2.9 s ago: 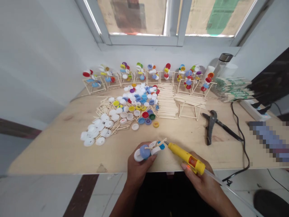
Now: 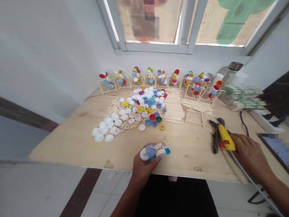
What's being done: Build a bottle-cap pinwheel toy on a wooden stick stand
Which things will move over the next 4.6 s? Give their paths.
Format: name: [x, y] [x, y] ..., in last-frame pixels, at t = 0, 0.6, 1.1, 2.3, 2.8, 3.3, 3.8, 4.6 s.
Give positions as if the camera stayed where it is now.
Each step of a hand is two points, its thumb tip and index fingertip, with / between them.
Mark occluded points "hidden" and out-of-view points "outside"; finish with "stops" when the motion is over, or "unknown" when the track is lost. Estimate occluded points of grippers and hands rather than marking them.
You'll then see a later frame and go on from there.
bottle-cap pinwheel wheel: [155, 151] [144, 150] [143, 151] [153, 154] [152, 154] [153, 155] [154, 155] [156, 153]
yellow bottle cap: [162, 127] [162, 127] [161, 127] [171, 144] [167, 147] [167, 150] [170, 152] hidden
left hand: [160, 156]/[156, 148] [148, 155]/[146, 147] [147, 155]/[144, 147] [156, 159]/[153, 150] [156, 160]/[153, 150] [155, 160]/[153, 153] [157, 161]/[155, 153] [159, 162]/[157, 153]
right hand: [231, 146]/[227, 136] [241, 148]/[236, 137] [163, 129]/[162, 125] [172, 144]/[170, 142] [169, 148]/[167, 146] [169, 151]/[167, 149] [172, 151]/[168, 143] [159, 159]/[160, 150]

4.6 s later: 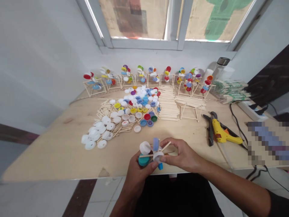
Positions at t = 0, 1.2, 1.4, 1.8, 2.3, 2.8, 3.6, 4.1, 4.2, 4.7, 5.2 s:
bottle-cap pinwheel wheel: [155, 154] [143, 151] [143, 150] [150, 150] [157, 151] [158, 150] [156, 152] stops
yellow hot glue gun: [220, 131] [220, 131] [220, 131] [220, 131] [218, 131] [232, 127] [197, 151] [192, 154] stops
yellow bottle cap: hidden [156, 151] [157, 151] [163, 150] [170, 151] [170, 148] [168, 144] stops
dark green bottle cap: [154, 119] [159, 123] [167, 128] [171, 129] stops
lavender-blue bottle cap with logo: [150, 124] [155, 129] [164, 134] stops
left hand: [159, 162]/[156, 153] [142, 157]/[139, 151] [142, 156]/[139, 150] [152, 155]/[147, 151] [160, 156]/[154, 152] [161, 155]/[155, 154] [162, 154]/[154, 147] [162, 154]/[155, 148] [161, 154]/[155, 148] stops
right hand: [158, 159]/[159, 150] [160, 133]/[155, 130] [169, 138]/[163, 134] [206, 134]/[201, 126] [226, 138]/[221, 130] [226, 133]/[226, 130] [193, 160]/[191, 161] [189, 160]/[195, 165] stops

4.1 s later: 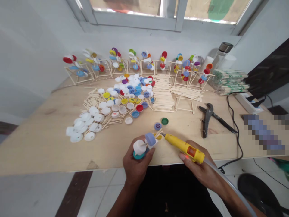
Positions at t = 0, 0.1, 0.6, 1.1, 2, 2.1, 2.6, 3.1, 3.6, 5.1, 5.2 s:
bottle-cap pinwheel wheel: [148, 145] [148, 145] [148, 145] [147, 144] [144, 143] [144, 143] [143, 141] [132, 140] [134, 141] [142, 143] [142, 143]
yellow hot glue gun: [184, 147] [184, 147] [184, 148] [184, 147] [197, 139] [204, 135] [215, 119] [212, 121] [214, 123] stops
yellow bottle cap: [158, 137] [158, 137] [158, 137] [158, 137] [156, 137] [156, 137] [156, 137] [147, 136] [147, 137] [154, 141] [154, 142]
dark green bottle cap: [165, 121] [165, 121] [165, 121] [165, 121] [165, 121] [165, 121] [165, 121] [165, 121] [164, 121] [156, 135] [155, 135]
left hand: [153, 147]/[146, 141] [153, 147]/[146, 141] [151, 148]/[146, 141] [151, 148]/[146, 141] [148, 147]/[143, 147] [148, 147]/[143, 147] [147, 145]/[142, 145] [136, 144]/[132, 141] [137, 146]/[134, 142] [144, 149]/[140, 145] [144, 149]/[141, 144]
right hand: [181, 154]/[187, 159] [181, 153]/[187, 158] [181, 153]/[187, 158] [181, 153]/[188, 159] [194, 145]/[193, 139] [201, 141]/[199, 134] [217, 125]/[215, 119] [220, 129]/[215, 119] [170, 125]/[165, 118] [157, 140]/[151, 137] [157, 141]/[152, 138]

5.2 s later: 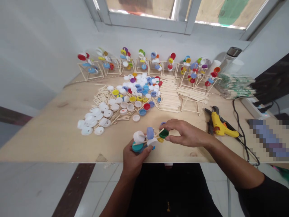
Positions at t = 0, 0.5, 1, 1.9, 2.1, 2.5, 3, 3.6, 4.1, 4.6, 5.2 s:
bottle-cap pinwheel wheel: [149, 140] [144, 138] [145, 139] [156, 139] stops
yellow hot glue gun: [219, 125] [219, 125] [219, 125] [219, 123] [218, 124] [217, 124] [241, 110] [204, 142] [197, 148] stops
yellow bottle cap: [160, 140] [157, 137] [157, 139] [167, 139] stops
dark green bottle cap: [163, 133] [158, 131] [159, 132] [170, 133] [170, 133] [170, 133] stops
lavender-blue bottle cap with logo: [163, 124] [163, 124] [170, 127] [182, 132] stops
left hand: [152, 146]/[147, 141] [147, 144]/[143, 139] [146, 144]/[143, 141] [159, 143]/[154, 139] [160, 143]/[153, 136] stops
right hand: [165, 138]/[160, 136] [173, 125]/[168, 120] [170, 132]/[168, 128] [220, 134]/[215, 125] [228, 135]/[223, 125] [222, 132]/[220, 125] [232, 113]/[226, 115] [197, 150]/[194, 149] [192, 153]/[196, 157] [192, 152]/[195, 156] [191, 152]/[194, 154]

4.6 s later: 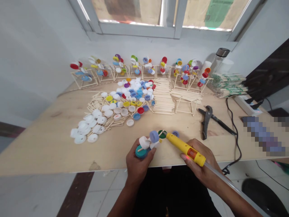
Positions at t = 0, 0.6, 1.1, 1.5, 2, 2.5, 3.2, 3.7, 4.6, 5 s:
yellow hot glue gun: [186, 149] [186, 148] [192, 145] [212, 128] [213, 122] [214, 124] stops
lavender-blue bottle cap with logo: [175, 134] [175, 134] [175, 134] [175, 134] [175, 134] [175, 134] [177, 130] [163, 129] [163, 135] [164, 135]
right hand: [184, 154]/[188, 157] [183, 153]/[187, 156] [189, 150]/[191, 151] [210, 134]/[210, 131] [216, 127]/[215, 122] [223, 132]/[217, 122] [178, 134]/[175, 131] [166, 134]/[159, 127] [162, 139]/[159, 136] [162, 140]/[160, 137]

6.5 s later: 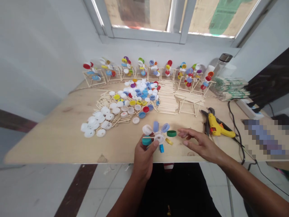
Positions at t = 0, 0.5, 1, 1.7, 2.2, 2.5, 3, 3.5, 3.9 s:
bottle-cap pinwheel wheel: [158, 137] [158, 140] [155, 139] [152, 139] stops
yellow bottle cap: [169, 142] [170, 145] [167, 142] [162, 142] [162, 142] [162, 141] [162, 142] [161, 137] [160, 136]
dark green bottle cap: [172, 133] [171, 135] [168, 134] [163, 134] [163, 134] [163, 134] [164, 134] [162, 130] [162, 129]
lavender-blue bottle cap with logo: [165, 128] [165, 129] [162, 128] [157, 130] [156, 130] [157, 130] [157, 129] [155, 127] [155, 127]
wooden stick: hidden hidden hidden hidden hidden [165, 113] [166, 114] [179, 129] [166, 148]
left hand: [157, 141]/[153, 136] [157, 143]/[153, 137] [156, 143]/[150, 136] [152, 143]/[146, 137] [151, 143]/[145, 138] [151, 143]/[146, 138] [151, 143]/[147, 138] stops
right hand: [183, 142]/[177, 131] [188, 152]/[182, 139] [191, 153]/[185, 146] [184, 126]/[181, 126] [175, 116]/[173, 117] [175, 116]/[173, 115] [173, 117]/[172, 118] [184, 136]/[185, 138] [174, 155]/[174, 156]

